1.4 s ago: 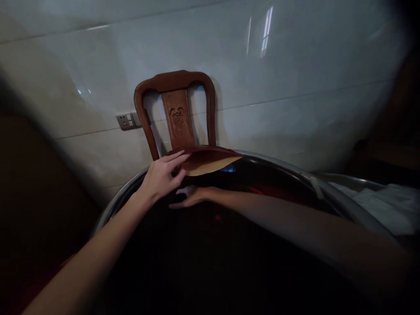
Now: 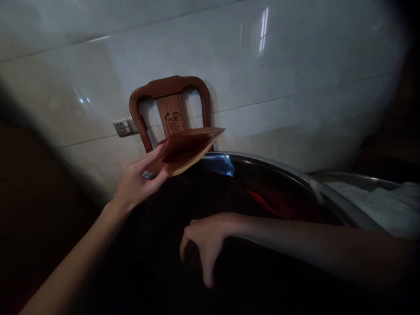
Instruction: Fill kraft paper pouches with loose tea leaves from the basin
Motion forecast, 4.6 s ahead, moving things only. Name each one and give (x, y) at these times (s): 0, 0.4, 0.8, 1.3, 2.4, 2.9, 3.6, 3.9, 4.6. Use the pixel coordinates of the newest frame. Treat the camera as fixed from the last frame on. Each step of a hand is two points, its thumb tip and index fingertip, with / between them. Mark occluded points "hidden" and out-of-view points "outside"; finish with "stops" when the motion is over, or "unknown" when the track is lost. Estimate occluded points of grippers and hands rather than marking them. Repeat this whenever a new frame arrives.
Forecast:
kraft paper pouch: (187, 151) (195, 165) (203, 173) (196, 183) (197, 176) (199, 178) (195, 175) (203, 173) (203, 174)
handful of dark tea leaves: (194, 261) (188, 257) (192, 245) (199, 170) hidden hidden hidden hidden hidden
left hand: (168, 170)/(165, 146) (175, 178)/(179, 153) (186, 188)/(187, 156) (189, 191)/(191, 156) (184, 185)/(189, 155) (184, 187)/(190, 155) (186, 186)/(188, 155) (185, 185)/(187, 154) (183, 183)/(185, 153)
right hand: (211, 290)/(184, 264) (207, 292)/(179, 264) (213, 282)/(175, 254) (194, 188)/(186, 170) (207, 182)/(199, 182) (198, 177)/(196, 170) (208, 194)/(201, 185) (199, 267)/(192, 261) outside/(188, 282)

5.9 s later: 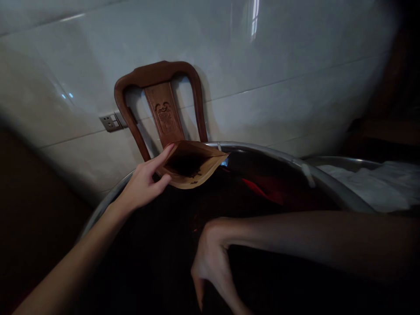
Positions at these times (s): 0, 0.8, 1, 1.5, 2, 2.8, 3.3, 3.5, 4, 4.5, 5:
kraft paper pouch: (192, 164) (193, 164) (194, 163) (195, 177) (194, 173) (182, 162) (197, 169) stops
handful of dark tea leaves: (213, 299) (214, 243) (215, 226) (193, 161) hidden hidden hidden hidden hidden hidden hidden
left hand: (174, 176)/(174, 144) (175, 177)/(177, 145) (176, 179)/(178, 146) (180, 183)/(182, 150) (180, 182)/(182, 149) (181, 181)/(180, 147) (181, 181)/(179, 147) (180, 181)/(180, 147) (178, 181)/(180, 147) (174, 181)/(179, 148) (173, 182)/(178, 149)

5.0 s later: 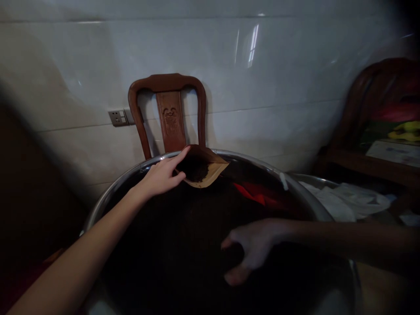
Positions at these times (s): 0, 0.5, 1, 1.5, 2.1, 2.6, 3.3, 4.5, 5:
kraft paper pouch: (202, 166) (200, 167) (201, 167) (201, 167) (198, 175) (198, 178) (197, 178) (207, 174) (203, 165)
handful of dark tea leaves: (231, 256) (232, 272) (222, 268) (213, 234) (189, 165) hidden hidden hidden hidden
left hand: (182, 174)/(189, 148) (181, 174)/(189, 148) (182, 174)/(189, 149) (182, 175)/(189, 148) (182, 177)/(187, 148) (182, 179)/(188, 151) (179, 177)/(188, 148) (191, 175)/(197, 154) (184, 169)/(190, 151)
right hand: (233, 283)/(223, 246) outside/(222, 256) outside/(212, 253) (228, 269)/(202, 226) (183, 176)/(185, 162) unknown

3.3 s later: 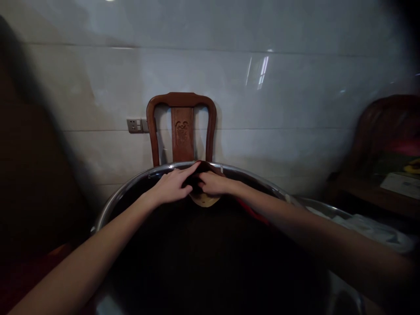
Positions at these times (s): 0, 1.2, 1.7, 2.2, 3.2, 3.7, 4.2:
kraft paper pouch: (205, 190) (216, 187) (213, 178) (215, 179) stops
left hand: (188, 187)/(199, 161) (200, 186)/(208, 168) (195, 180)/(202, 163) (194, 179)/(200, 162) (199, 180)/(203, 161) stops
right hand: (199, 187)/(192, 183) (202, 191)/(197, 189) (201, 223)/(212, 226) (160, 273)/(165, 261) outside/(196, 262) (212, 306)/(195, 274) unknown

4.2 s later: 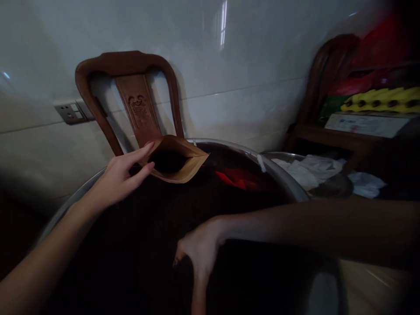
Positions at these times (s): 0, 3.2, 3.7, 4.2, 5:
kraft paper pouch: (177, 159) (181, 173) stops
left hand: (157, 167)/(157, 142) (159, 176)/(166, 148) (160, 177)/(166, 150) unknown

